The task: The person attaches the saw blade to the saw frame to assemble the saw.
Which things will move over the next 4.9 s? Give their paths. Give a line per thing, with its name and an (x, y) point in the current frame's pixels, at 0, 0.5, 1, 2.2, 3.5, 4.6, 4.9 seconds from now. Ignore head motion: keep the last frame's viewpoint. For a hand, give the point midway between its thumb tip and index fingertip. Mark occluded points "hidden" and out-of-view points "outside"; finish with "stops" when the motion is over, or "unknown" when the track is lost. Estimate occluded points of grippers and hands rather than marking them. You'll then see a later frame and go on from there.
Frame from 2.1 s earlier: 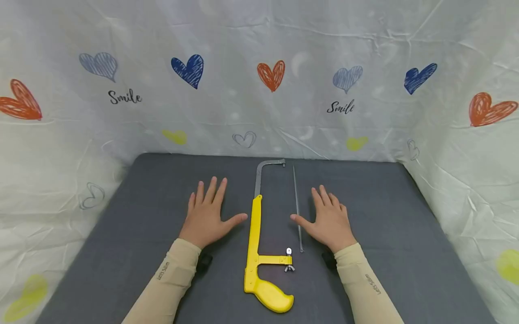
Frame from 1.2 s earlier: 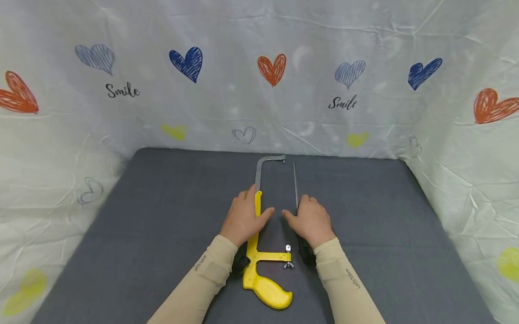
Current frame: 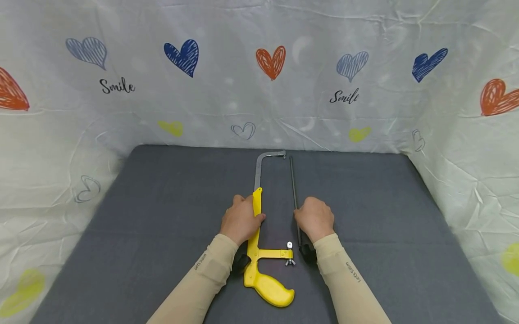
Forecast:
left hand: (243, 206) (243, 206) (242, 205) (243, 205) (244, 204) (246, 234) (246, 235)
right hand: (283, 214) (281, 214) (282, 208) (274, 209) (274, 211) (275, 256) (277, 259)

